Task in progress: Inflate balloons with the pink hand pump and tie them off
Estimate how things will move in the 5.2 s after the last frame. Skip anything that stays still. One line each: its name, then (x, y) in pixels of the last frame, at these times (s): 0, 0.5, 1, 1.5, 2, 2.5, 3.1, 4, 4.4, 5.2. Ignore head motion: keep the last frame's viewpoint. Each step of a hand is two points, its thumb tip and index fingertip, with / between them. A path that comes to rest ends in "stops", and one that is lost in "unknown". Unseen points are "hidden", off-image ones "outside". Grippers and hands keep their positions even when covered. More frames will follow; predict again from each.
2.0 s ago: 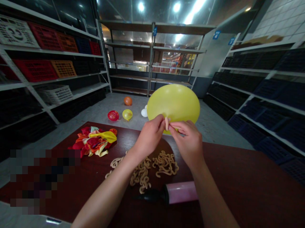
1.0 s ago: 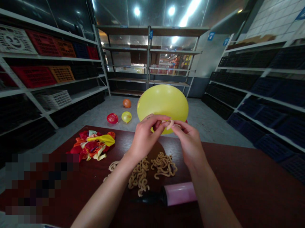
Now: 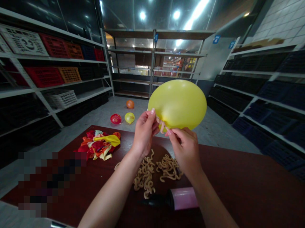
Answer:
yellow balloon: (178, 105) (174, 107) (175, 110) (164, 124) (166, 86) (161, 128) stops
pink hand pump: (180, 199) (180, 199) (180, 199) (180, 199) (181, 202) (181, 199) (179, 200) (172, 198) (172, 200) (173, 203)
cream balloon: hidden hidden hidden hidden hidden hidden (106, 156) (106, 159) (128, 159) (150, 170)
beige balloon clip: (162, 125) (161, 125) (153, 124) (158, 92) (161, 70) hidden hidden hidden hidden hidden
left hand: (157, 108)/(154, 118) (154, 109)/(159, 123) (146, 105)/(150, 118) (177, 153)/(182, 152) (170, 129)/(171, 118) (151, 137)/(150, 125) (105, 167)/(109, 156) (103, 157)/(104, 157) (130, 161)/(126, 155) (144, 172)/(143, 167)
right hand: (169, 130)/(166, 136) (168, 131)/(166, 138) (164, 136)/(161, 139) (190, 189)/(185, 177) (181, 192)/(176, 182) (174, 195)/(172, 185) (169, 203)/(170, 183) (158, 198)/(164, 179) unknown

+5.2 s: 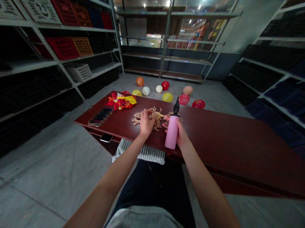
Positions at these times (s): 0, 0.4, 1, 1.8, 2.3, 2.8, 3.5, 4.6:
pink hand pump: (173, 129) (171, 132) (172, 139) (172, 139) (173, 137) (174, 133) (174, 116) (175, 118)
cream balloon: (159, 115) (160, 115) (143, 102) (154, 106) (155, 106) (152, 102) (154, 97) (154, 100)
left hand: (155, 115)/(154, 113) (159, 115)/(162, 122) (148, 102)/(148, 99) (158, 106)/(160, 107) (157, 106)/(160, 104) (157, 99)/(160, 98) (157, 95)/(159, 95) (159, 98)/(166, 99)
right hand: (175, 118)/(167, 117) (173, 120)/(161, 121) (168, 125)/(156, 130) (168, 125)/(158, 132) (169, 123)/(158, 133) (172, 117)/(160, 124) (171, 105)/(165, 113) (171, 107)/(166, 112)

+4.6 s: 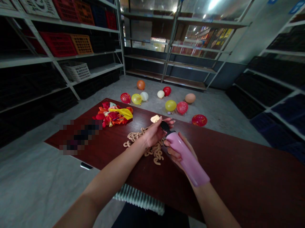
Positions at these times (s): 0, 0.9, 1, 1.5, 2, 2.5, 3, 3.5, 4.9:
pink hand pump: (184, 155) (170, 157) (167, 155) (155, 137) (169, 136) (178, 138) (170, 140) (167, 138) (173, 139)
cream balloon: (155, 118) (145, 117) (144, 117) (133, 116) (118, 115) (118, 118) (132, 115) (127, 115) (126, 117)
left hand: (161, 116)/(170, 118) (152, 110)/(154, 119) (148, 109)/(150, 118) (141, 110)/(144, 110) (126, 107)/(131, 109) (129, 108)/(133, 113) (145, 114)/(147, 120) (142, 113)/(143, 118) (140, 113)/(139, 121)
right hand: (178, 133)/(170, 141) (165, 138)/(157, 148) (162, 142)/(156, 144) (158, 146)/(159, 132) (176, 143)/(172, 131) (184, 144)/(184, 133) (173, 147)/(175, 136) (173, 144)/(173, 135) (178, 144)/(181, 138)

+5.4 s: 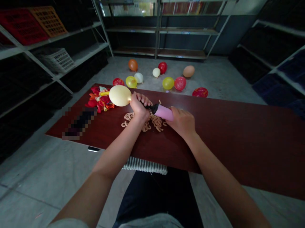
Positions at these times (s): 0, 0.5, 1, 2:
pink hand pump: (164, 113) (171, 110) (177, 110) (165, 112)
cream balloon: (120, 96) (110, 98) (102, 99) (116, 97)
left hand: (137, 91)/(138, 100) (127, 91)/(127, 98) (122, 90)/(122, 98) (134, 91)/(136, 100)
right hand: (168, 117)/(171, 111) (177, 113)/(179, 106) (182, 113)/(186, 107) (170, 116)/(173, 110)

